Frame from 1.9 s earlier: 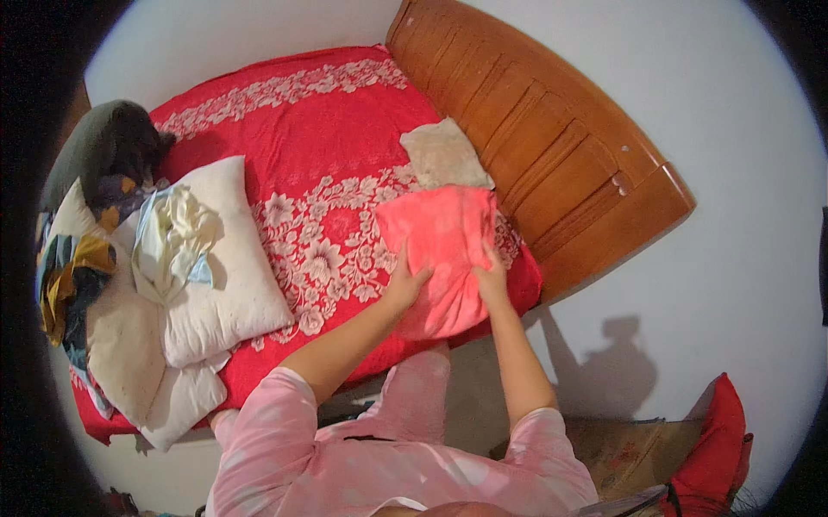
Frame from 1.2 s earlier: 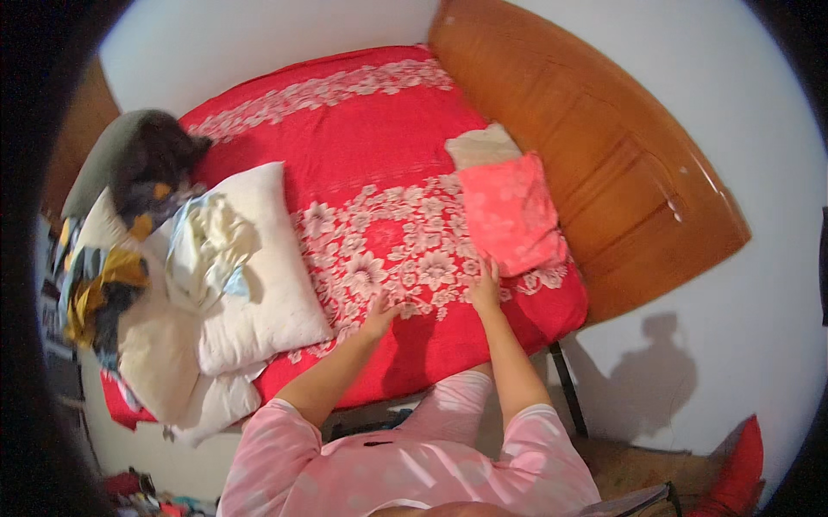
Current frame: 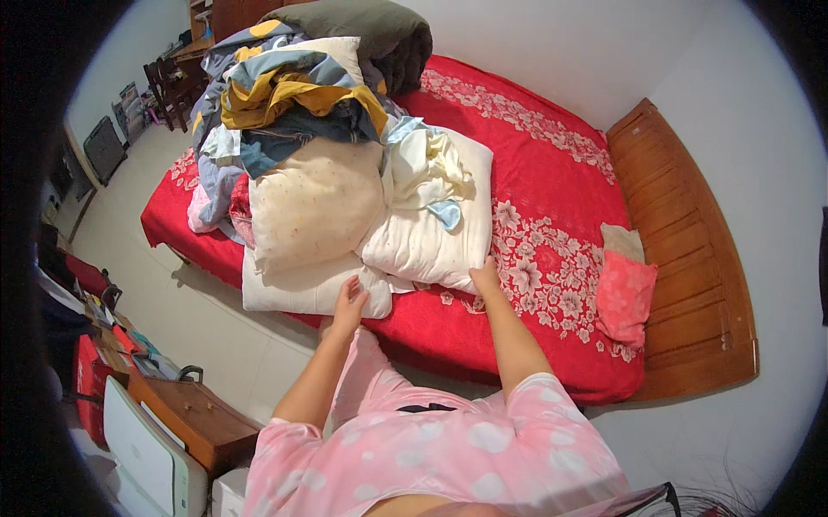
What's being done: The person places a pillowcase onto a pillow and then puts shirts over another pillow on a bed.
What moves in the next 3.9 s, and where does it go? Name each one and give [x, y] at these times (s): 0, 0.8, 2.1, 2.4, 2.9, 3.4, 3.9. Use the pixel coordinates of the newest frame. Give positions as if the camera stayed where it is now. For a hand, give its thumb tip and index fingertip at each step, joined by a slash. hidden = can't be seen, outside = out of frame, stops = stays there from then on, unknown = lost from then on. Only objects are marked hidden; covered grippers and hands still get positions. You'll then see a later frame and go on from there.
white speckled pillow: [433, 226] [556, 330] [580, 317] [580, 317] [580, 317] [580, 317] [522, 311]
cream and light blue pillowcase: [426, 169] [467, 298] [490, 317] [431, 307] [415, 328] [434, 313] [419, 310]
left hand: [367, 293]/[357, 277] [469, 314]/[467, 285] [448, 278]/[451, 267] [342, 279]/[349, 264] [394, 293]/[386, 250] [455, 324]/[452, 271] [438, 298]/[429, 277]
right hand: [470, 271]/[486, 261] [607, 375]/[610, 368] [571, 321]/[568, 310] [497, 334]/[492, 328] [457, 341]/[454, 317] [449, 309]/[448, 290] [547, 304]/[572, 291]

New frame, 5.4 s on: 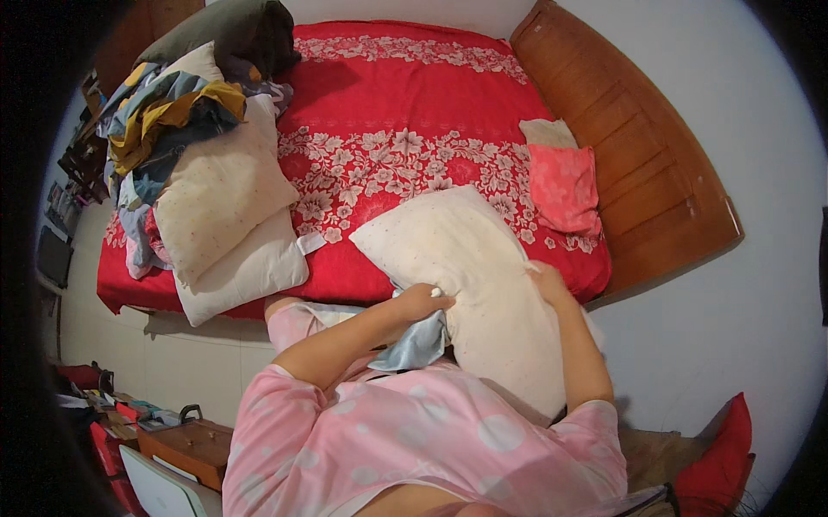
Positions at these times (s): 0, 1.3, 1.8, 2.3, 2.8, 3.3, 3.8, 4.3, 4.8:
white speckled pillow: [485, 291] [433, 274] [433, 274] [465, 263] [471, 273] [484, 270] [458, 271] [462, 275] [489, 273]
cream and light blue pillowcase: [408, 339] [303, 201] [348, 211] [345, 198] [340, 194] [361, 222] [356, 201] [359, 193] [373, 201]
left hand: [452, 306]/[445, 305] [231, 179]/[227, 157] [324, 221]/[304, 189] [356, 259]/[364, 240] [322, 239]/[325, 214] [396, 262]/[405, 251] [326, 261]/[327, 245] [362, 258]/[366, 228] [419, 266]/[419, 225]
right hand: [527, 272]/[527, 263] [398, 151]/[385, 144] [429, 180]/[441, 170] [406, 301]/[407, 253] [461, 245]/[469, 231] [490, 252]/[493, 239] [407, 281]/[414, 266] [413, 280]/[420, 264] [435, 240]/[438, 230]

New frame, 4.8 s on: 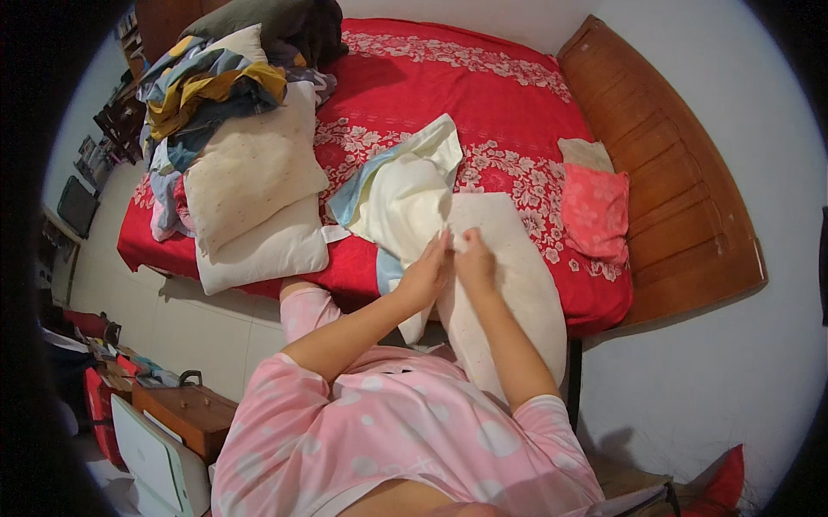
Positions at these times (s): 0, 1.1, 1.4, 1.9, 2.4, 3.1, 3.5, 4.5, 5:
white speckled pillow: [507, 287] [471, 291] [469, 289] [470, 305] [459, 301] [461, 290] [482, 263] [485, 244] [484, 253]
cream and light blue pillowcase: [404, 200] [406, 183] [411, 173] [409, 169] [408, 198] [399, 215] [413, 188] [411, 194] [403, 203]
left hand: [441, 271]/[446, 230] [387, 229]/[397, 208] [401, 204]/[409, 190] [465, 186]/[459, 176] [437, 240]/[440, 231] [403, 313]/[418, 295] [414, 242]/[425, 231] [390, 257]/[389, 249] [426, 310]/[423, 306]
right hand: [461, 248]/[465, 238] [485, 254]/[505, 245] [469, 273]/[499, 252] [441, 279]/[457, 231] [453, 251]/[469, 234] [507, 269]/[517, 268] [536, 234]/[540, 232] [456, 258]/[460, 244] [442, 250]/[451, 238]

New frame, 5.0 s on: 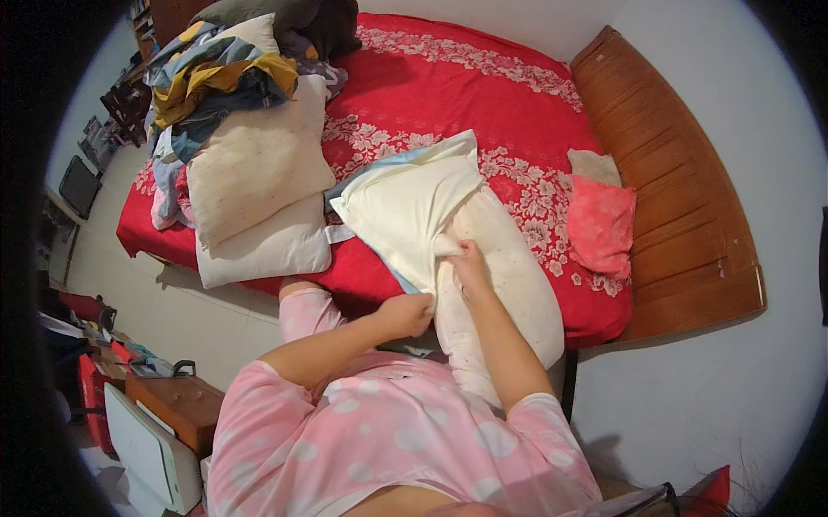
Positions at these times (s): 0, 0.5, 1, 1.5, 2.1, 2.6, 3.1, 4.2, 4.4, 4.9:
white speckled pillow: [489, 262] [468, 262] [465, 279] [456, 279] [451, 313] [448, 300] [447, 306] [443, 290] [442, 290] [453, 277]
cream and light blue pillowcase: [411, 207] [400, 202] [402, 209] [407, 200] [422, 214] [416, 208] [418, 217] [412, 231] [412, 234] [421, 216]
left hand: [428, 318]/[426, 312] [415, 249]/[410, 239] [411, 281]/[408, 279] [418, 258]/[417, 240] [506, 277]/[501, 270] [472, 264]/[477, 238] [489, 266]/[492, 253] [409, 317]/[394, 293] [407, 311]/[383, 307] [421, 275]/[418, 278]
right hand: [447, 256]/[457, 245] [427, 304]/[435, 269] [475, 251]/[473, 242] [481, 267]/[497, 258] [456, 294]/[472, 284] [467, 285]/[486, 267] [471, 291]/[511, 257] [491, 272]/[501, 265] [483, 278]/[500, 260] [497, 264]/[514, 255]

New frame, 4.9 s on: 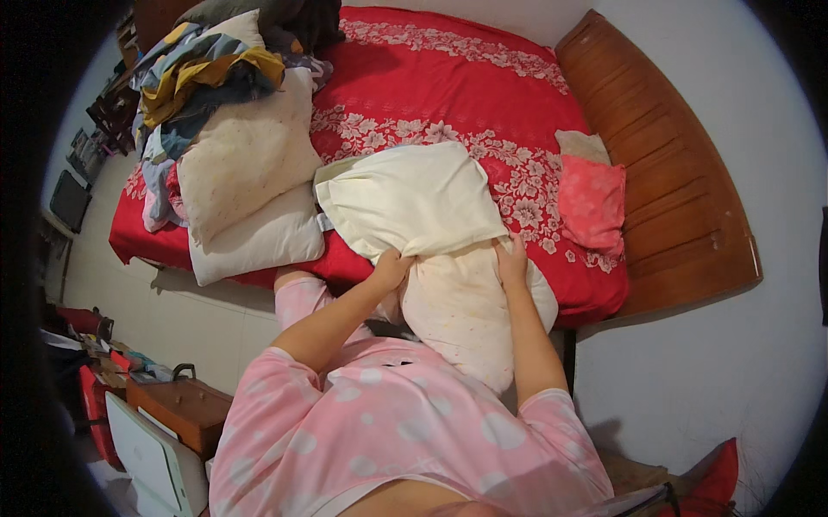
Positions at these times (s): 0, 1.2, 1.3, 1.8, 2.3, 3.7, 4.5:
white speckled pillow: [446, 258] [452, 232] [449, 228] [457, 215] [448, 231] [439, 239] [446, 237]
cream and light blue pillowcase: [411, 200] [423, 175] [419, 175] [425, 185] [420, 186] [421, 193] [431, 193]
left hand: [415, 259]/[412, 261] [392, 263]/[387, 251] [396, 257]/[390, 243] [434, 295]/[429, 280] [409, 250]/[405, 235] [435, 265]/[429, 251] [434, 275]/[429, 280]
right hand: [490, 244]/[506, 234] [425, 268]/[423, 245] [433, 259]/[431, 239] [462, 224]/[480, 210] [429, 264]/[440, 248] [489, 239]/[487, 236] [507, 216]/[503, 209]

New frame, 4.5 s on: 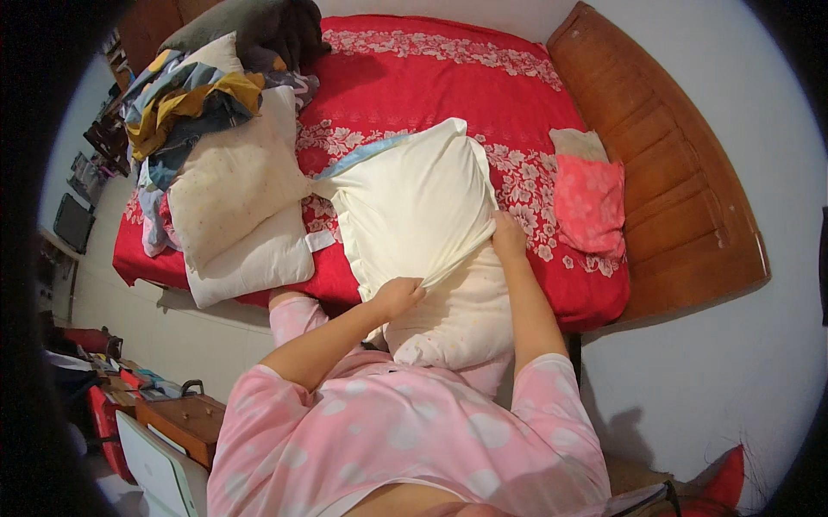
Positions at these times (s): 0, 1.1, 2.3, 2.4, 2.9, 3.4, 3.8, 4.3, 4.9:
white speckled pillow: [433, 252] [442, 256] [456, 253] [458, 249] [407, 205] [413, 206] [412, 204] [436, 188] [419, 214]
cream and light blue pillowcase: [411, 209] [436, 220] [439, 217] [436, 212] [398, 169] [405, 168] [405, 168] [400, 151] [396, 177]
left hand: [422, 292]/[418, 296] [479, 304]/[487, 293] [427, 290]/[429, 268] [427, 278]/[430, 257] [359, 245]/[342, 225] [376, 284]/[372, 280] [398, 272]/[392, 249] [399, 246]/[397, 236] [372, 262]/[364, 252]
right hand: [497, 224]/[493, 217] [505, 288]/[502, 271] [520, 282]/[509, 281] [526, 275]/[509, 268] [471, 243]/[488, 233] [443, 302]/[460, 273] [423, 260]/[435, 241] [500, 193]/[493, 186] [448, 232]/[446, 225]

